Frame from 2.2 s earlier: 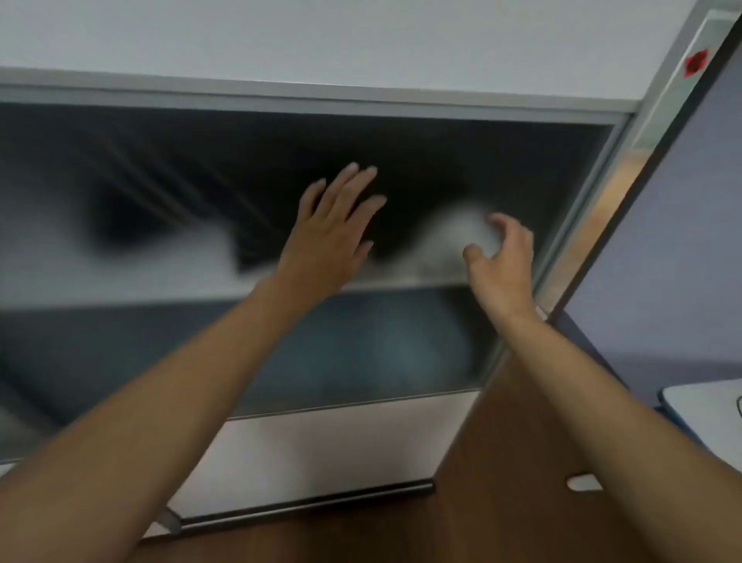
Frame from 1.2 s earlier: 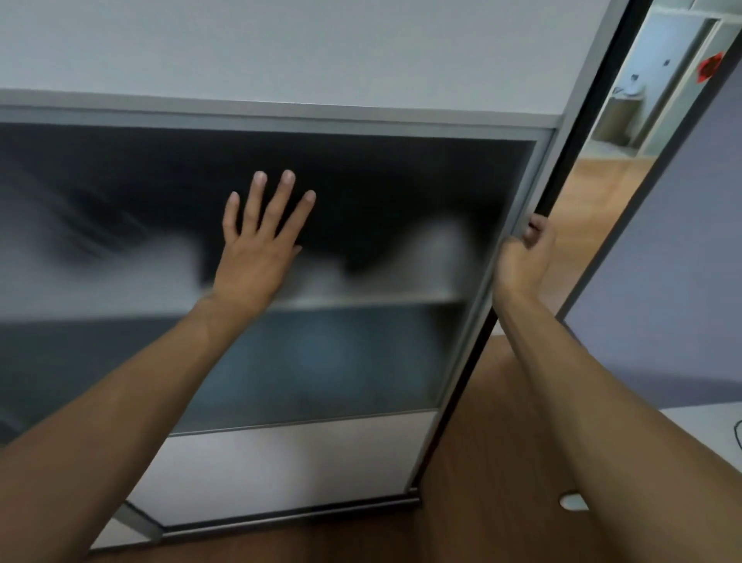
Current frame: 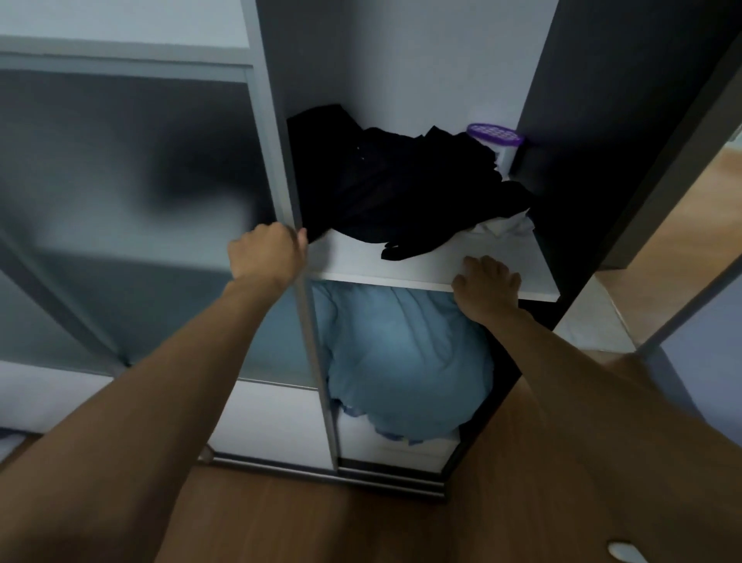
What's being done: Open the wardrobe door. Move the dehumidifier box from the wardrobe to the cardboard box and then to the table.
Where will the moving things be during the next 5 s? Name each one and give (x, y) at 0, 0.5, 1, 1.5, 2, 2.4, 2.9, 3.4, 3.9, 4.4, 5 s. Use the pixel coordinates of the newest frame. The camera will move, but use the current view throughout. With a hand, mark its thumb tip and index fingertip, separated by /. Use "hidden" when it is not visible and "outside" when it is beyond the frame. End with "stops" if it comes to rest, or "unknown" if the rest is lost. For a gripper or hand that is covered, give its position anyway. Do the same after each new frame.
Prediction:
sliding wardrobe door with frosted glass panel: (151, 226) (109, 238) (188, 268) (188, 268) (188, 268) (188, 268) (188, 268) (188, 268) (188, 268) (188, 268) hidden
dehumidifier box with purple lid: (495, 149) (495, 149) (495, 149) (495, 149) (490, 142) (492, 115) (482, 100) (359, 231) outside outside outside
left hand: (300, 230)/(283, 244) (262, 282)/(243, 272) (412, 194)/(426, 198) (482, 119)/(476, 107) (480, 124)/(476, 152) (477, 92)/(488, 115) (460, 65)/(465, 85) (311, 220)/(318, 227) outside outside outside
right hand: (462, 277)/(469, 271) (461, 276)/(469, 265) (479, 229)/(472, 230) (513, 132)/(506, 137) (504, 138)/(505, 145) (517, 100)/(514, 100) (523, 67)/(497, 85) (391, 200)/(374, 209) outside outside outside

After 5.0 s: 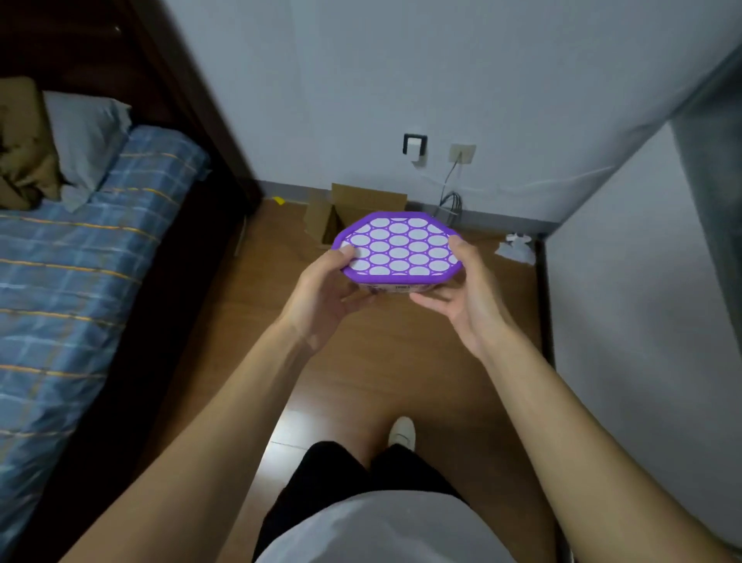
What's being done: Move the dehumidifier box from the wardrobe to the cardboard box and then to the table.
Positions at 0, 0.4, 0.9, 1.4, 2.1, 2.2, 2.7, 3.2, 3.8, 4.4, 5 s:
dehumidifier box with purple lid: (399, 251) (354, 156) (351, 152) (358, 211) (361, 242) (362, 243) (361, 240) (361, 240) (361, 240) hidden hidden
left hand: (356, 254)/(366, 251) (323, 151)/(335, 157) (332, 145)/(340, 153) (348, 203)/(350, 209) (358, 232)/(358, 241) (357, 235)/(356, 241) (350, 206)/(351, 206) (325, 176)/(331, 174) (321, 350)/(319, 345) outside outside
right hand: (445, 239)/(435, 243) (387, 155)/(389, 162) (376, 153)/(372, 149) (369, 208)/(371, 211) (371, 234)/(372, 240) (372, 234)/(373, 240) (368, 197)/(366, 197) (365, 180)/(360, 184) (301, 264)/(302, 276) (278, 353)/(288, 355) outside

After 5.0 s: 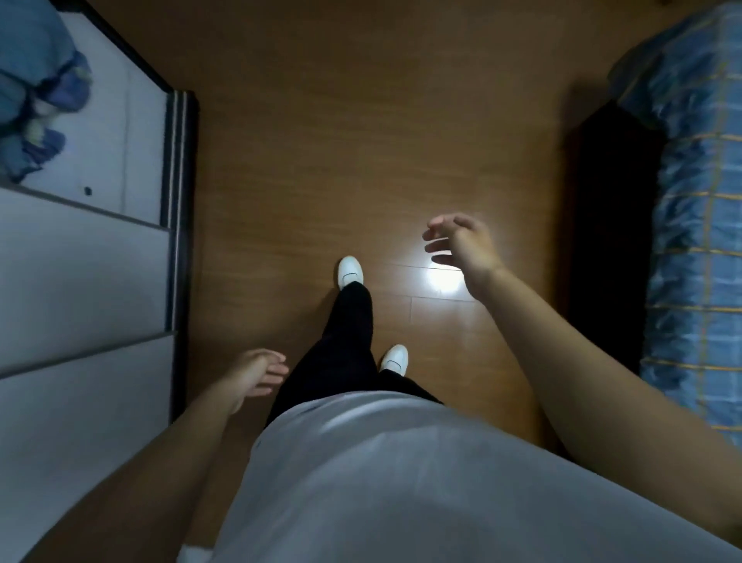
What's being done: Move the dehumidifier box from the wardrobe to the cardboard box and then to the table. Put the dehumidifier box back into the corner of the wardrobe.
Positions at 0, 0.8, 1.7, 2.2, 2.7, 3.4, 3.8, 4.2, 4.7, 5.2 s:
left hand: (275, 357)/(287, 362) outside outside outside outside outside outside outside outside outside
right hand: (439, 228)/(431, 228) (433, 94)/(425, 94) outside outside outside outside outside outside outside outside

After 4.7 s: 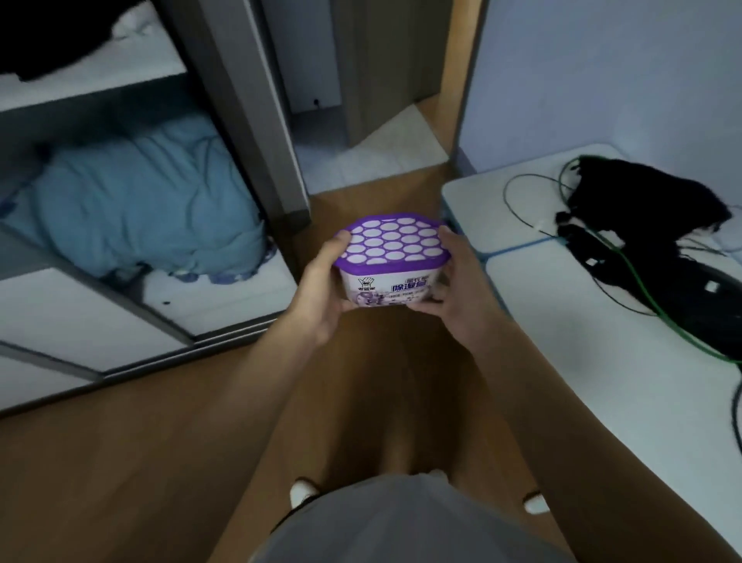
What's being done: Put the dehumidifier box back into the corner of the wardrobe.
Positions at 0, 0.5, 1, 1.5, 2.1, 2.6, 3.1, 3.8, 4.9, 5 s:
dehumidifier box with purple lid: (392, 259) (114, 285) (40, 205) outside outside outside outside outside stops
left hand: (349, 236)/(366, 242) (25, 276)/(59, 280) outside/(5, 202) outside outside outside outside outside outside outside
right hand: (434, 235)/(428, 242) (129, 246)/(150, 246) (32, 173)/(44, 157) outside outside outside outside outside outside outside

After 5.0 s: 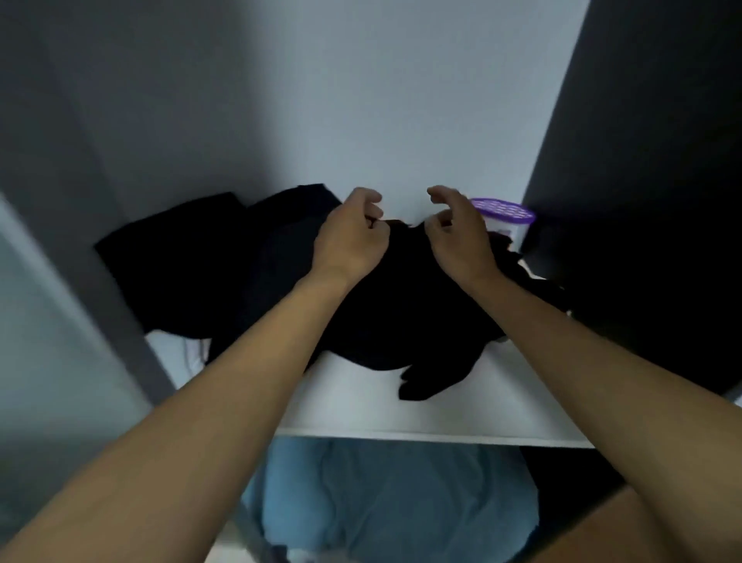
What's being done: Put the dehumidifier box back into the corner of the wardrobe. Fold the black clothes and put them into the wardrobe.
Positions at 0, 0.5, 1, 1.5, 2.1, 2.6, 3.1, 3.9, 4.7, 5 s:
sliding wardrobe door with frosted glass panel: (52, 383) outside outside outside hidden hidden hidden hidden hidden hidden
black garment: (232, 267) (232, 267) (232, 267) (232, 267) (197, 301) (169, 359) (122, 555) hidden hidden hidden
left hand: (376, 225)/(382, 202) (193, 372)/(178, 381) (94, 382)/(89, 358) outside (186, 341)/(181, 350) (68, 427)/(72, 437) outside outside unknown
right hand: (432, 221)/(429, 194) (348, 314)/(344, 292) (284, 292)/(283, 272) (299, 334)/(293, 290) (205, 403)/(207, 402) (247, 322)/(300, 326) outside/(160, 528) unknown

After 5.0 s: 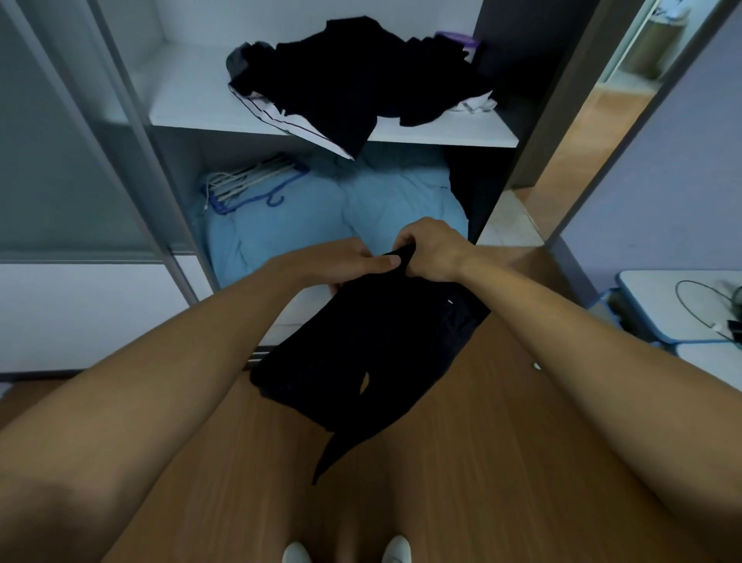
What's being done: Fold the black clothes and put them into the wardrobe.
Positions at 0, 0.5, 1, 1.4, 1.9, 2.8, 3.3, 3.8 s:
black garment: (377, 342) (363, 325) (362, 314) (371, 319) (372, 324) (377, 301) (382, 320) (355, 346)
left hand: (400, 257)/(376, 287) (372, 262)/(342, 261) (344, 240)/(333, 247) (351, 296)/(343, 304) (361, 253)/(367, 252) (366, 233)/(355, 231) (356, 289)/(349, 287) (326, 243)/(329, 262)
right hand: (408, 268)/(393, 259) (391, 269)/(394, 245) (407, 264)/(415, 264) (421, 260)/(412, 255) (405, 271)/(405, 283) (437, 209)/(438, 182) (438, 220)/(425, 231) (412, 271)/(404, 275)

